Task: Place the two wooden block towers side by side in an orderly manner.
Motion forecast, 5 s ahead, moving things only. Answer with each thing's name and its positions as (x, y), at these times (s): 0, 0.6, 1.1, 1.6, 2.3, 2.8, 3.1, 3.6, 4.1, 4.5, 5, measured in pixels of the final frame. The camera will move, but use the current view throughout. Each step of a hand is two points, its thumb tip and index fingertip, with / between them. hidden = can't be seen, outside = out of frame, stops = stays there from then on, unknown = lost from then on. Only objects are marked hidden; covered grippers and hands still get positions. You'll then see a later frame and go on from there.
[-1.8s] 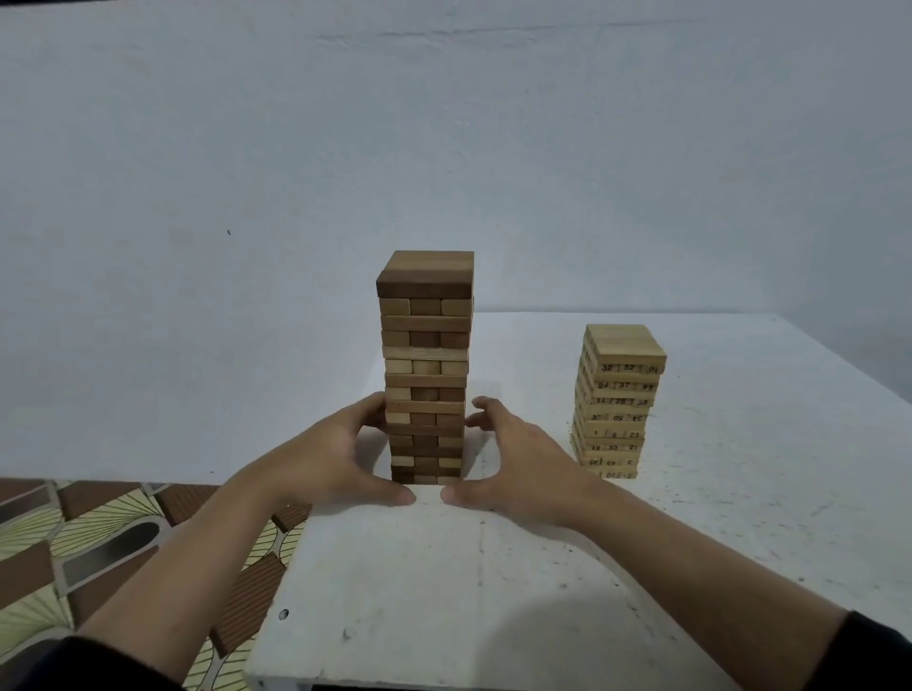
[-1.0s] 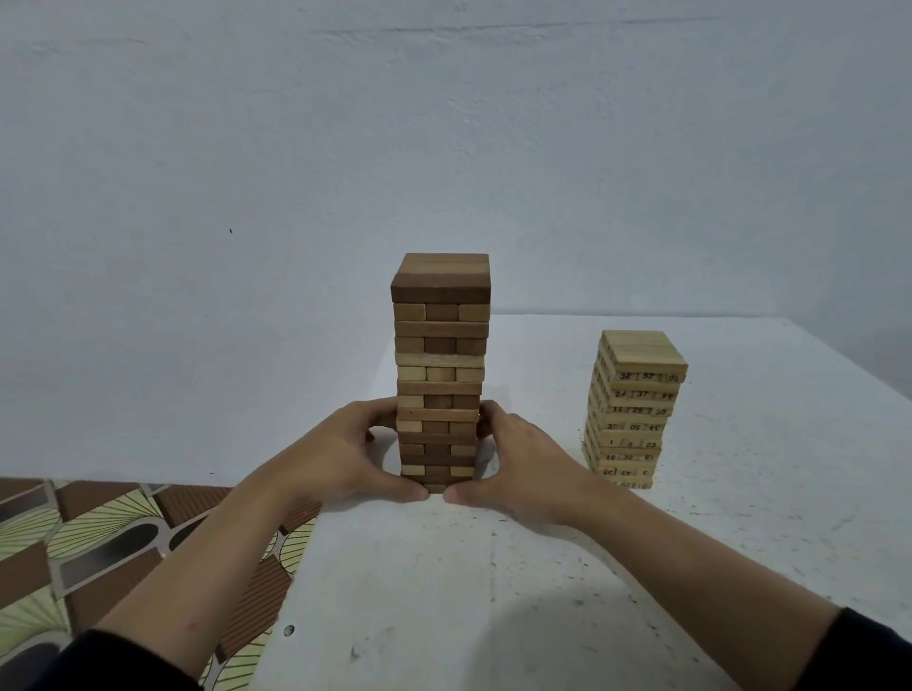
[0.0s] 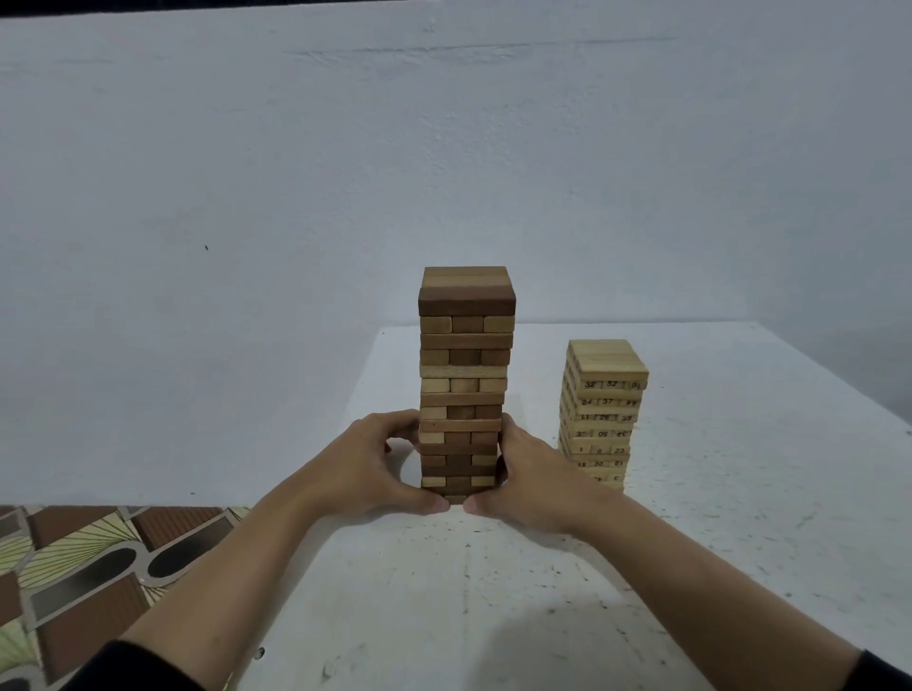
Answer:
tall dark wooden block tower: (465, 386) (479, 386) stops
left hand: (446, 502)/(451, 431) (463, 499)/(466, 433) (465, 500)/(469, 430) (462, 505)/(462, 428) (424, 326)/(441, 286) (441, 302)/(471, 276) (440, 303)/(475, 276) (441, 309)/(487, 284) (442, 308)/(469, 281) (439, 301)/(458, 267) (440, 308)/(459, 276)
right hand: (461, 498)/(466, 424) (477, 497)/(479, 430) (491, 495)/(488, 434) (498, 472)/(496, 406) (530, 376)/(529, 325) (549, 303)/(493, 299) (545, 309)/(480, 313) (537, 301)/(495, 296) (542, 307)/(485, 303) (557, 276)/(494, 277) (552, 284)/(482, 286)

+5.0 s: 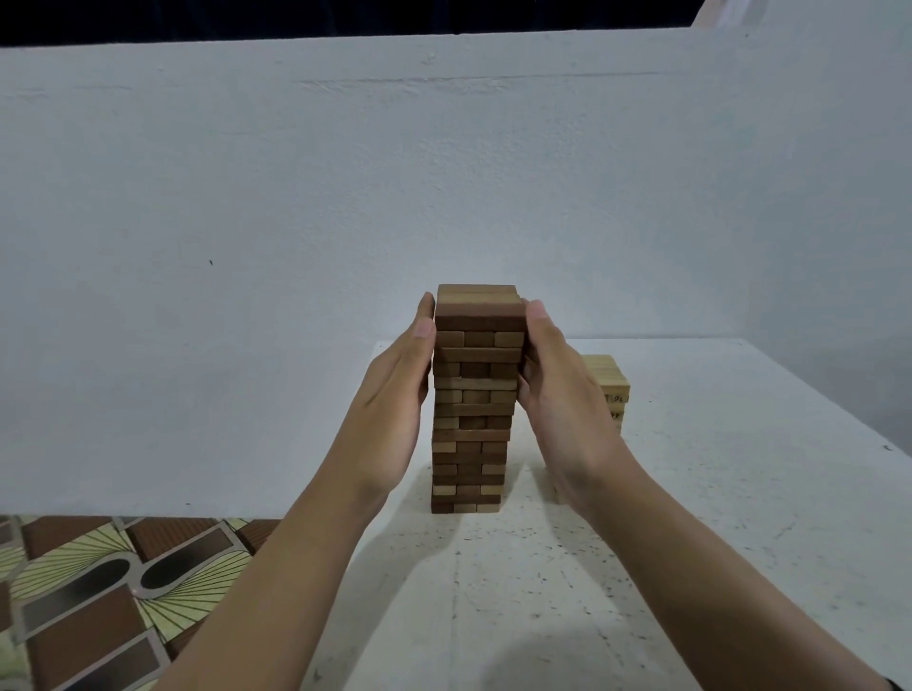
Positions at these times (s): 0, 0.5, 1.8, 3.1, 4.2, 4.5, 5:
left hand: (431, 326)/(451, 295) (434, 349)/(492, 348) (429, 364)/(485, 359) (411, 323)/(430, 295) (422, 316)/(481, 295) (423, 318)/(474, 292) (418, 348)/(434, 314)
right hand: (535, 304)/(471, 305) (535, 328)/(457, 343) (529, 340)/(460, 352) (544, 294)/(474, 302) (530, 294)/(462, 303) (529, 296)/(463, 303) (535, 310)/(488, 306)

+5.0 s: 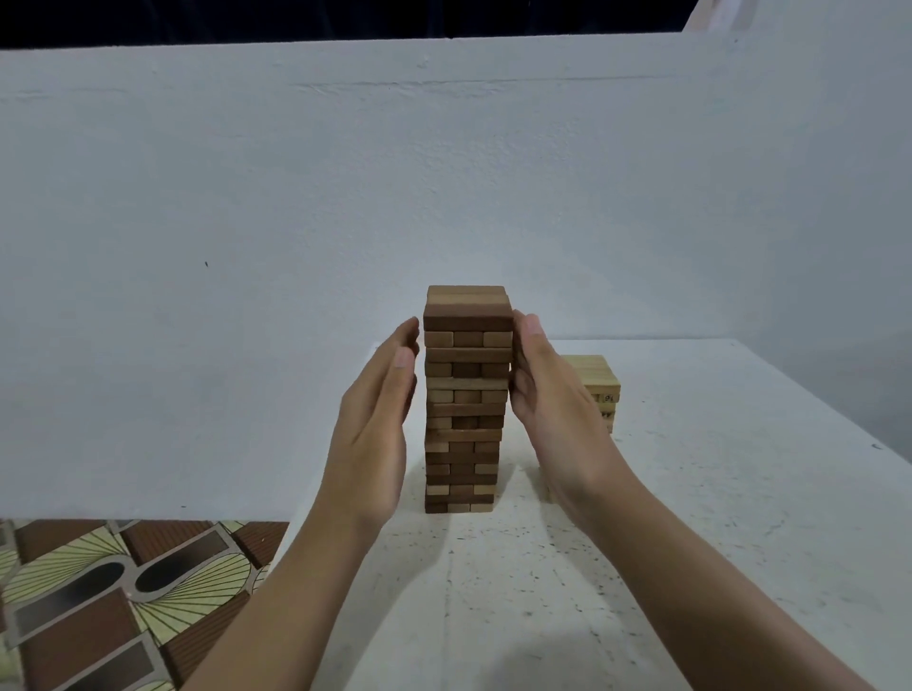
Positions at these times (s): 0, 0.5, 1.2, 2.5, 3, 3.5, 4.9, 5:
left hand: (411, 348)/(427, 314) (429, 431)/(459, 450) (572, 476)/(558, 420) (554, 441)/(555, 377) (584, 401)/(548, 358) (574, 401)/(549, 359) (561, 380)/(575, 357) (560, 379)/(572, 357)
right hand: (527, 310)/(481, 306) (568, 439)/(534, 444) (687, 433)/(656, 426) (635, 379)/(608, 350) (620, 389)/(605, 355) (609, 393)/(600, 356) (644, 359)/(603, 367) (643, 361)/(608, 369)

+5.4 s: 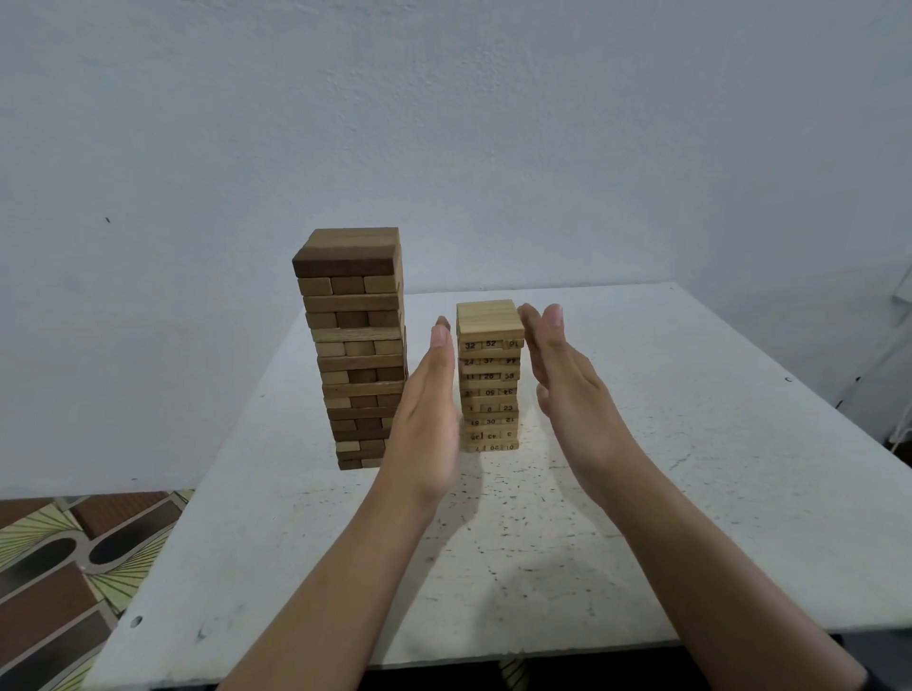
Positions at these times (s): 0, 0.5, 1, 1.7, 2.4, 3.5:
left hand: (443, 329)/(468, 308) (442, 350)/(488, 349) (452, 361)/(497, 345) (456, 360)/(500, 346) (457, 362)/(522, 360) (466, 380)/(484, 365)
right hand: (548, 303)/(496, 303) (544, 334)/(487, 343) (547, 338)/(487, 356) (541, 346)/(476, 356) (541, 356)/(475, 358) (546, 358)/(506, 368)

